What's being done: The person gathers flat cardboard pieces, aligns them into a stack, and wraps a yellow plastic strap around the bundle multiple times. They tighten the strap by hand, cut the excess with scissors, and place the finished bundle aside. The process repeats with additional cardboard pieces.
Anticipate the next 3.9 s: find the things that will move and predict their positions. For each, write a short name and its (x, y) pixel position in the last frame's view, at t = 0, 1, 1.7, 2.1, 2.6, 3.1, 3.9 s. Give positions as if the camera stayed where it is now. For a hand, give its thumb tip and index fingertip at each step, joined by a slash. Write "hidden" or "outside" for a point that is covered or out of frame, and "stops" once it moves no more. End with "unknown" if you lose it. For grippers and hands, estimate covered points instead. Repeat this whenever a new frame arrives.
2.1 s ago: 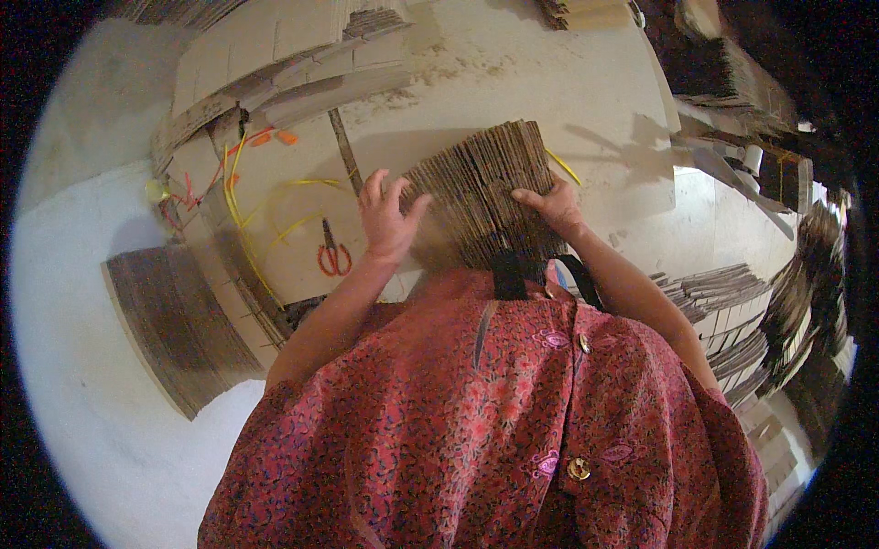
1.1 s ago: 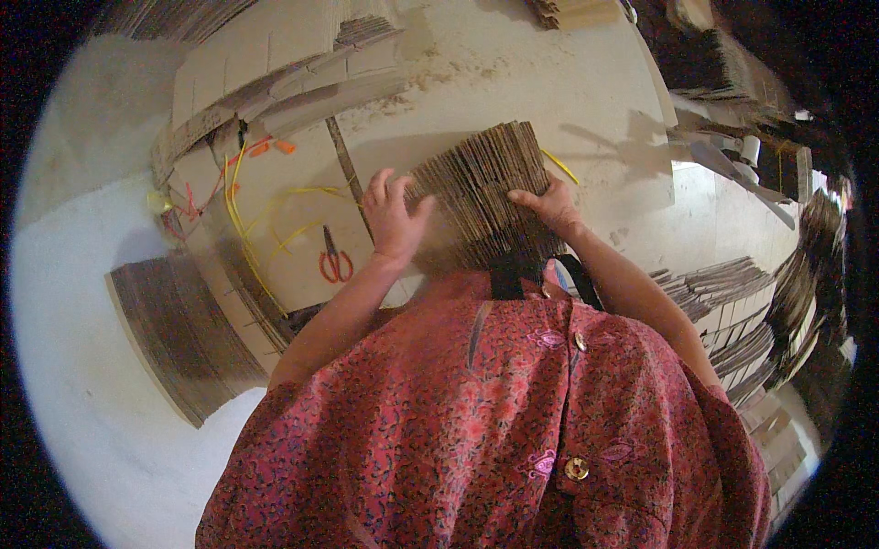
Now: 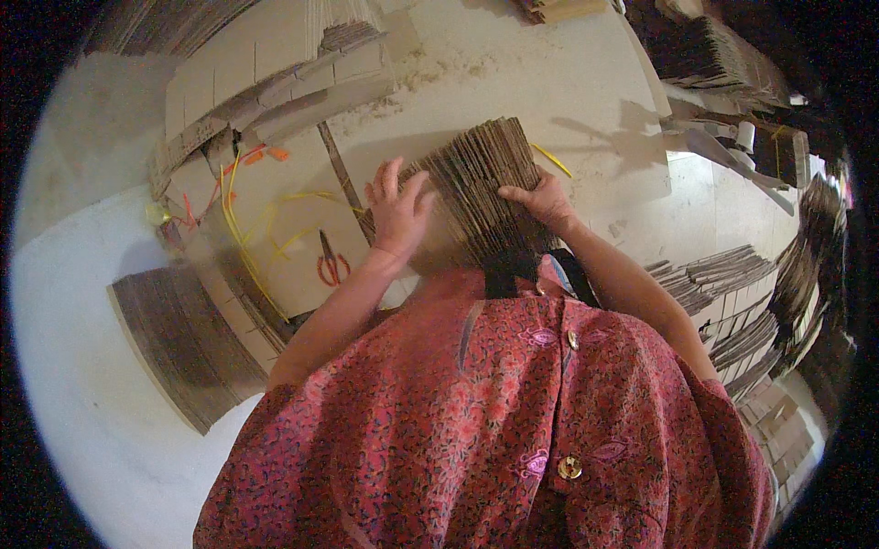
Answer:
left hand: (432, 195)/(424, 176) (453, 184)/(433, 163) (446, 186)/(427, 164) (446, 187)/(437, 165) (458, 183)/(448, 158) (464, 176)/(454, 158) (473, 177)/(471, 151)

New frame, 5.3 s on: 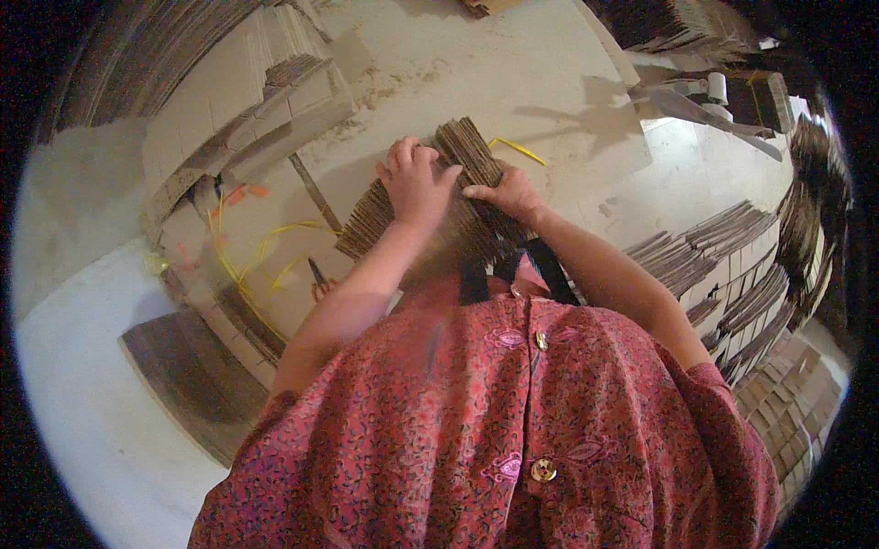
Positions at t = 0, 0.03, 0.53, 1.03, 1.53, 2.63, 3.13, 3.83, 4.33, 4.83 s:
left hand: (449, 172)/(435, 152) (450, 171)/(434, 151) (446, 176)/(445, 158) (461, 162)/(444, 154) (450, 170)/(453, 150) (456, 164)/(444, 148) (460, 163)/(452, 150) (468, 160)/(448, 147) (459, 166)/(462, 142) (474, 162)/(454, 150)

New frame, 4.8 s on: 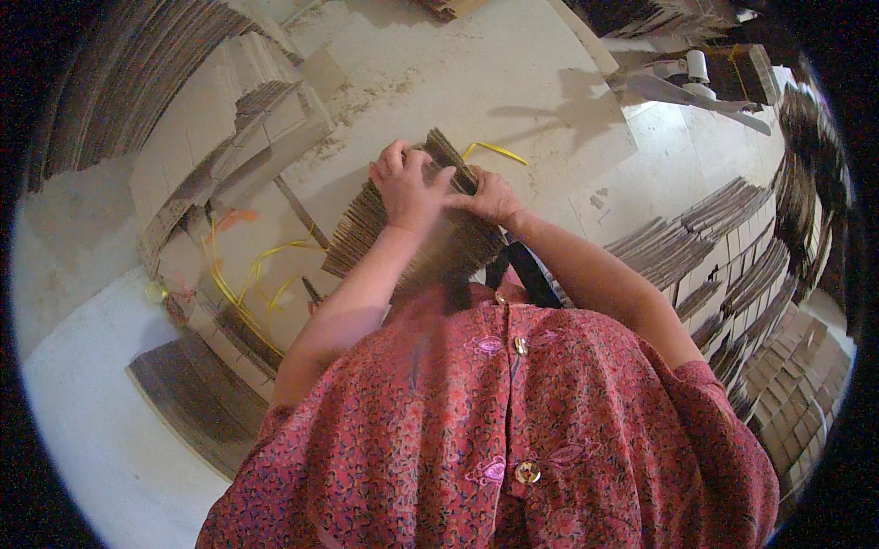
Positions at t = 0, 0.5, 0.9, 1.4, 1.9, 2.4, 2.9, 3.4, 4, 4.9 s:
thick stack of flat cardboard pieces: (415, 217) (416, 219) (417, 219) (415, 226) (416, 212) (411, 200) (406, 198) (411, 197) (418, 202) (421, 206)
small batch of brown cardboard pieces: hidden hidden hidden hidden outside outside outside outside (477, 57) (479, 85)
left hand: (449, 171)/(428, 161) (447, 166)/(425, 159) (443, 166)/(425, 157) (437, 173)/(424, 157) (464, 203)/(457, 187) (465, 209)/(458, 192) stops
right hand: (445, 202)/(462, 179) (445, 205)/(463, 179) (446, 205)/(463, 180) (443, 220)/(459, 184) (470, 187)/(475, 168) (429, 7)/outside (448, 8)/outside outside (544, 114)/(540, 105) (538, 159)/(540, 156)

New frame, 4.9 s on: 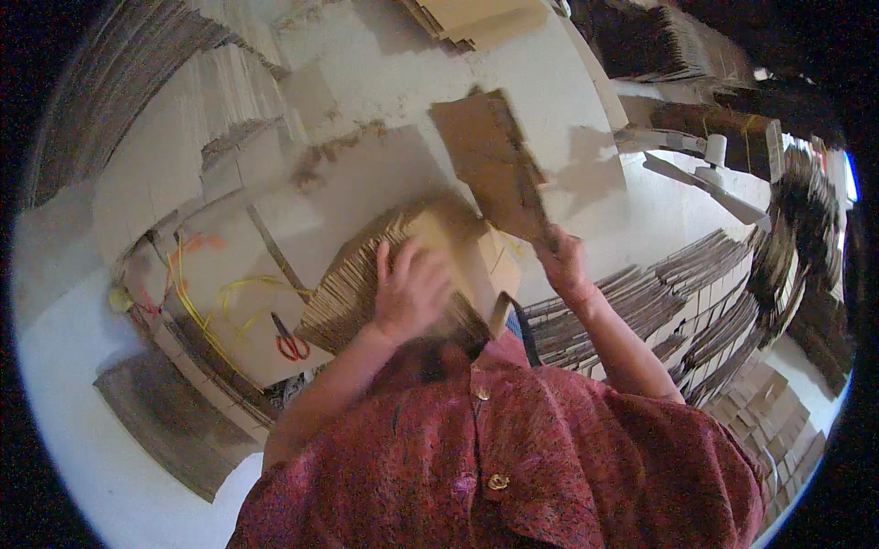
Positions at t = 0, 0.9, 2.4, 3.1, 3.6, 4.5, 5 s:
small batch of brown cardboard pieces: (494, 165) (468, 253) (484, 264) (500, 246) hidden hidden hidden
few flat brown cardboard sheets: (478, 16) (478, 16) (478, 16) (478, 16) (478, 16) outside outside
left hand: (449, 286)/(444, 275) (460, 281)/(456, 245) (457, 273)/(453, 242) (456, 271)/(452, 240) (461, 275)/(469, 250) (466, 276)/(468, 255) (464, 276)/(468, 257)
right hand: (536, 240)/(538, 235) (519, 318)/(515, 299) (517, 314)/(516, 299) (541, 299)/(536, 287) (504, 316)/(506, 310) (444, 36)/(453, 18) (484, 43)/(482, 35)

